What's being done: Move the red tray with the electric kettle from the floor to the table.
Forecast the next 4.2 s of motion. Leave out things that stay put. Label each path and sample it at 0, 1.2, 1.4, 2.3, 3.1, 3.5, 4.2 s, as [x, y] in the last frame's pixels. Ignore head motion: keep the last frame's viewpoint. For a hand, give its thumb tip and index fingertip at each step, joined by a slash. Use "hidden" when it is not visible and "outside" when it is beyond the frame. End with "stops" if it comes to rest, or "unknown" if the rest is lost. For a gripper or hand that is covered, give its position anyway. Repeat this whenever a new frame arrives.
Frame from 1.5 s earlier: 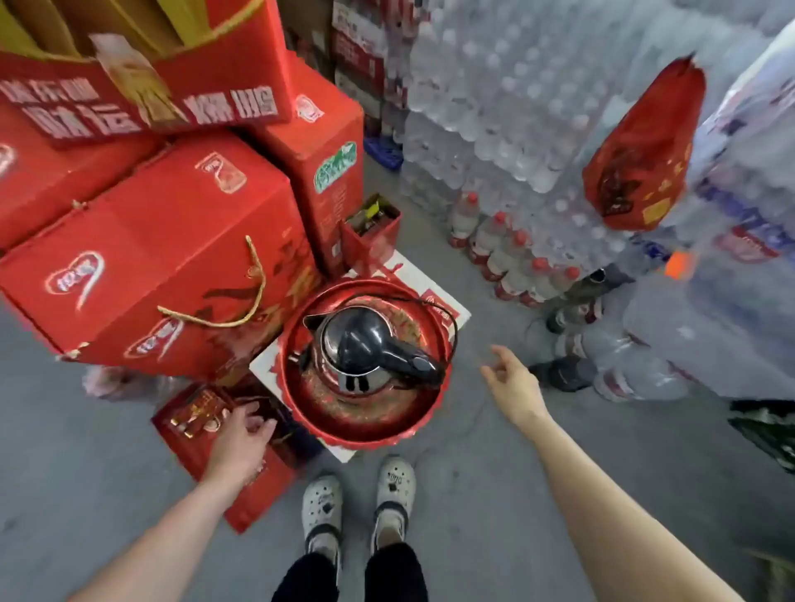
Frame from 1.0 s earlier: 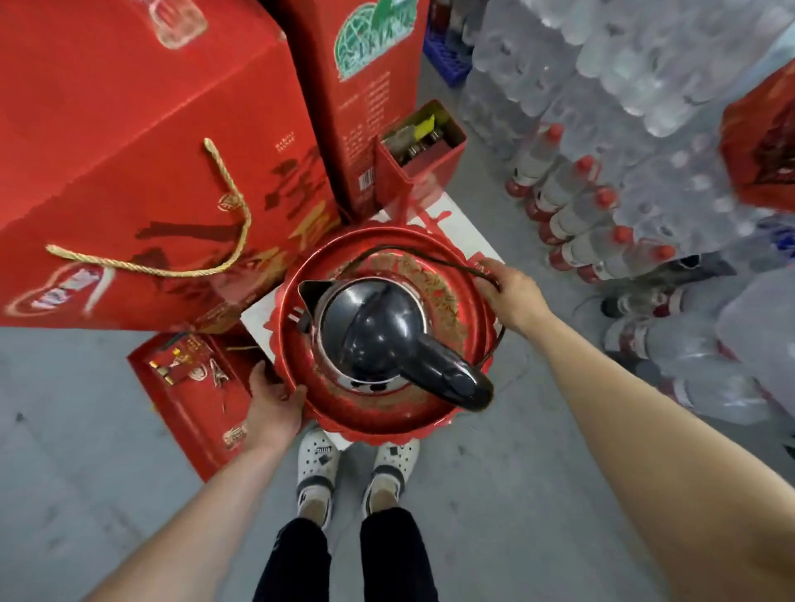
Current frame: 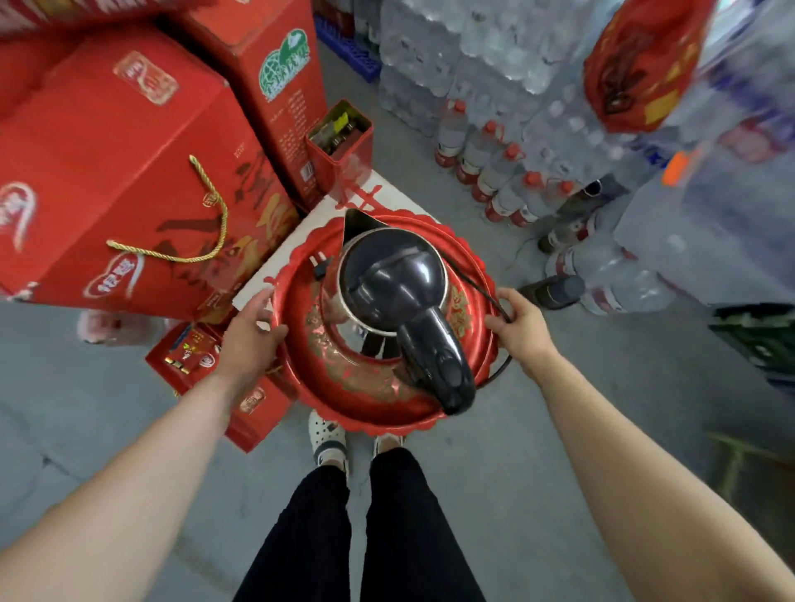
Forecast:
round red tray: [384, 323] outside outside outside outside outside outside
steel electric kettle with black lid and handle: [388, 293] outside outside outside outside outside outside
left hand: [282, 329]/[277, 288] outside outside outside outside outside outside
right hand: [484, 320]/[487, 297] outside outside outside outside outside outside

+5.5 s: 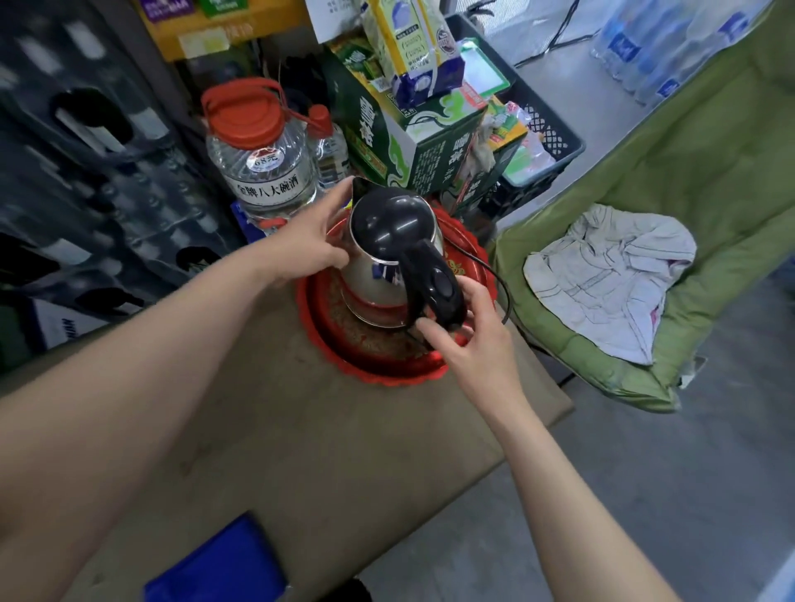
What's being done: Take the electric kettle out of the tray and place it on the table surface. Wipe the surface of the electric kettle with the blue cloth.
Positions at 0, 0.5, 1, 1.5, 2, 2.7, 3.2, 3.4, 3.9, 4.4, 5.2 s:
steel electric kettle with black lid and handle: [389, 254] [364, 245] [137, 424] [41, 449] [37, 449] [37, 451] [37, 451] [48, 445] [30, 490] [28, 494] [38, 490]
blue cloth: [221, 568] [221, 568] [221, 568] [221, 568] [221, 568] [161, 570] [186, 520] [168, 502] [176, 455] [190, 463] [184, 455]
left hand: [344, 263]/[351, 178] [326, 268]/[294, 149] [103, 486]/[51, 357] [28, 504]/outside [33, 487]/outside outside/[110, 588] outside [50, 479]/[3, 354] [26, 537]/outside [10, 547]/outside outside
right hand: [418, 322]/[441, 282] [440, 297]/[451, 247] [251, 457]/[252, 402] [159, 458]/[152, 409] [208, 475]/[238, 409] [93, 599]/[103, 589] [100, 548]/[136, 548] [96, 537]/[112, 543] [114, 490]/[159, 448] [153, 481]/[182, 450] [134, 495]/[171, 458]

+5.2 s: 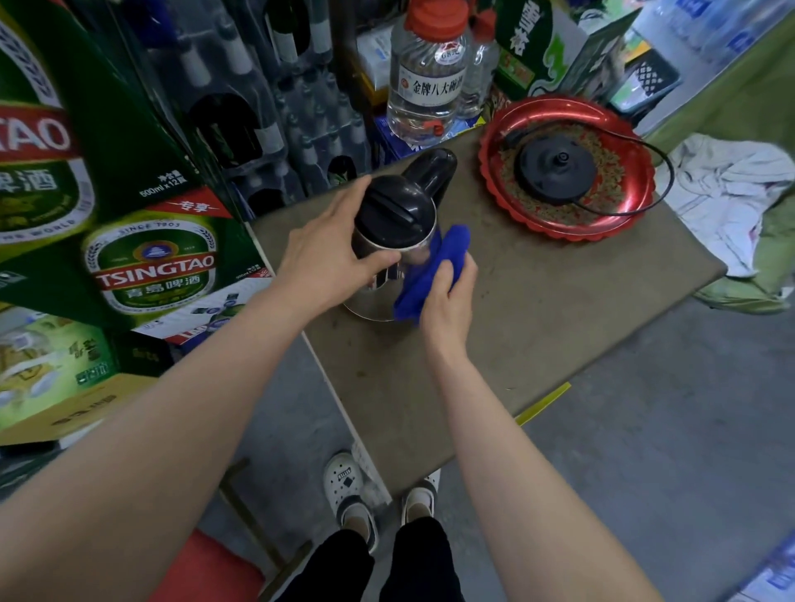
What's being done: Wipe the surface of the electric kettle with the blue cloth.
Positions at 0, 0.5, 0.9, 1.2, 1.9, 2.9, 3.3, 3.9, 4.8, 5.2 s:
steel electric kettle with black lid and handle: [391, 245] [396, 244] [391, 243] [391, 243] [399, 239] outside outside outside outside outside
blue cloth: [434, 271] [429, 280] [422, 320] [393, 355] [360, 313] outside hidden outside outside hidden
left hand: [397, 250]/[368, 167] [406, 248]/[371, 169] [400, 321]/[385, 317] [372, 320]/[375, 321] [340, 281]/[340, 286] [644, 11]/outside outside [494, 179]/outside outside unknown
right hand: [446, 264]/[456, 249] [436, 276]/[452, 257] [430, 332]/[424, 310] [486, 269]/[477, 218] [454, 229]/[473, 210] unknown

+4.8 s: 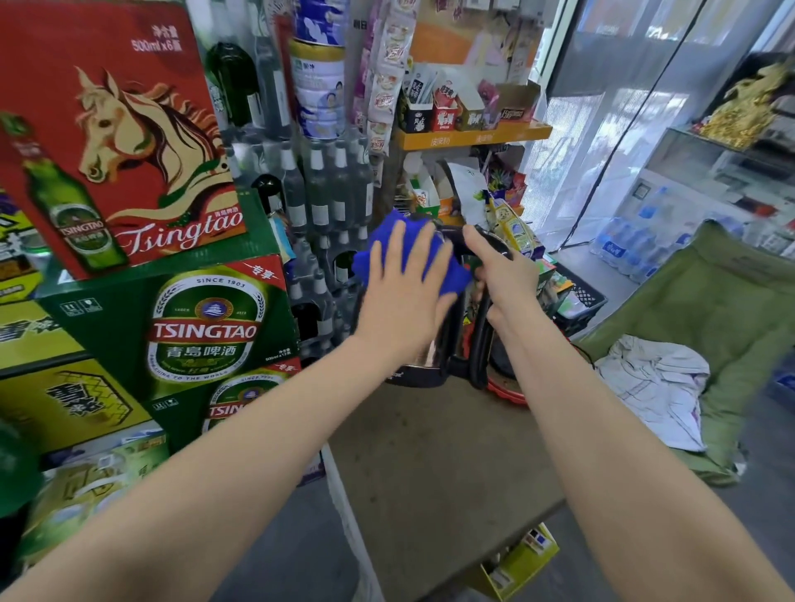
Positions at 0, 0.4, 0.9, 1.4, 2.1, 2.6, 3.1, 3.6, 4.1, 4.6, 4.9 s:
steel electric kettle with black lid and handle: [420, 304] [436, 302] [448, 284] [446, 273] [436, 268] [425, 359] [411, 375] [429, 384] [435, 384] [439, 392] [488, 396]
blue cloth: [407, 254] [441, 244] [437, 253] [429, 251] [429, 264] [400, 325] [375, 398] [402, 402] [496, 355] [509, 368] [495, 348]
left hand: [449, 294]/[438, 246] [454, 243]/[434, 210] [476, 272]/[468, 231] [474, 277]/[454, 229] [468, 307]/[464, 257] [397, 314]/[386, 310] [384, 399]/[360, 374] [414, 390]/[397, 382] [461, 390]/[445, 402] [439, 387]/[434, 396] [461, 352]/[471, 379]
right hand: [461, 228]/[467, 247] [500, 240]/[501, 258] [529, 238]/[525, 257] [524, 218]/[521, 239] [508, 206]/[509, 234] [447, 320]/[456, 319] [427, 384]/[439, 372] [448, 395]/[455, 375] [512, 338]/[513, 347] [516, 348]/[516, 357] [495, 368]/[486, 361]

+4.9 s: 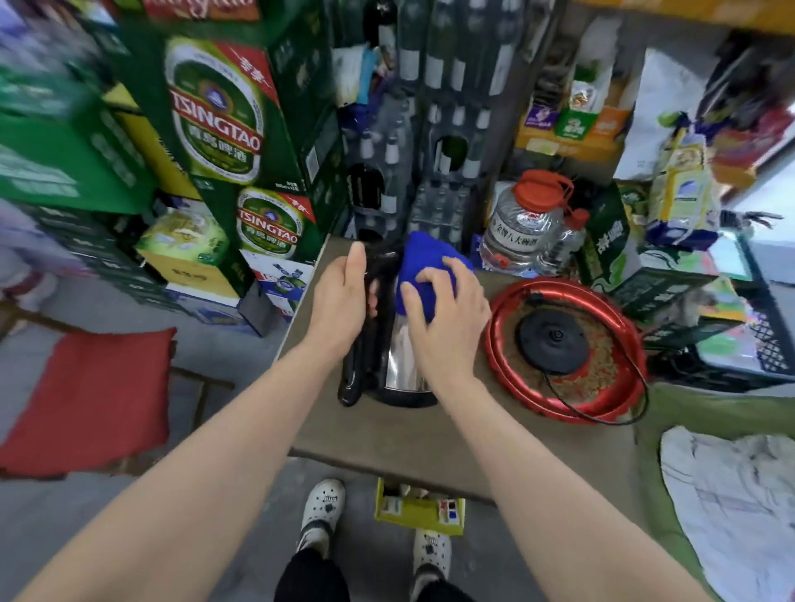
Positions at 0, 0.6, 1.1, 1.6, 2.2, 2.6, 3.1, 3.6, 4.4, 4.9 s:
steel electric kettle with black lid and handle: [405, 323] [449, 262] [348, 215] [322, 215] [473, 242] [513, 207] [473, 164] [446, 160] [506, 173] [482, 149]
blue cloth: [430, 271] [451, 165] [334, 121] [323, 153] [473, 199] [537, 140] [513, 148] [506, 162] [530, 42] [518, 125]
left hand: [359, 239]/[374, 284] [315, 149]/[361, 203] [151, 100]/[204, 143] [105, 124]/[167, 160] [294, 201]/[359, 230] [304, 152]/[376, 179] [276, 149]/[329, 150] [246, 168]/[294, 169] [310, 139]/[370, 135] [288, 145]/[338, 147]
right hand: [405, 288]/[417, 281] [455, 157]/[454, 108] [319, 124]/[307, 51] [261, 188]/[241, 108] [432, 248]/[411, 180] [509, 163]/[485, 76] [463, 214]/[415, 142] [475, 201]/[439, 120] [552, 9]/[508, 57] [492, 153]/[476, 64]

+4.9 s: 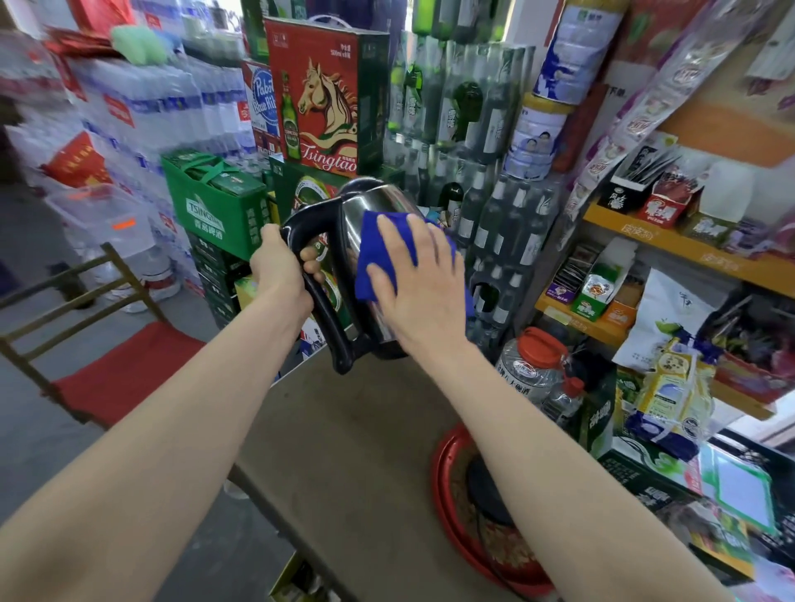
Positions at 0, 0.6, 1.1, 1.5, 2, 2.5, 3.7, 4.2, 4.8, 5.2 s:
steel electric kettle with black lid and handle: [393, 267] [378, 308] [367, 366] [366, 389] [373, 386] [373, 396] [322, 396] [295, 404] [321, 409] [343, 401]
blue cloth: [404, 258] [404, 304] [396, 390] [394, 388] [395, 402] [396, 417] [333, 406] [311, 392] [346, 406] [364, 467]
left hand: [284, 231]/[303, 238] [306, 257]/[323, 291] [352, 377]/[347, 380] [340, 420]/[339, 411] [385, 407]/[365, 353] [363, 411]/[385, 362] [323, 394]/[291, 364] [293, 417]/[268, 383] [318, 424]/[309, 375] [356, 410]/[344, 367]
right hand: [378, 265]/[389, 224] [407, 312]/[426, 284] [406, 375]/[420, 368] [402, 386]/[407, 376] [408, 390]/[409, 382] [408, 403]/[415, 396] [331, 408]/[332, 393] [308, 386]/[306, 376] [353, 387]/[342, 388] [383, 429]/[376, 438]

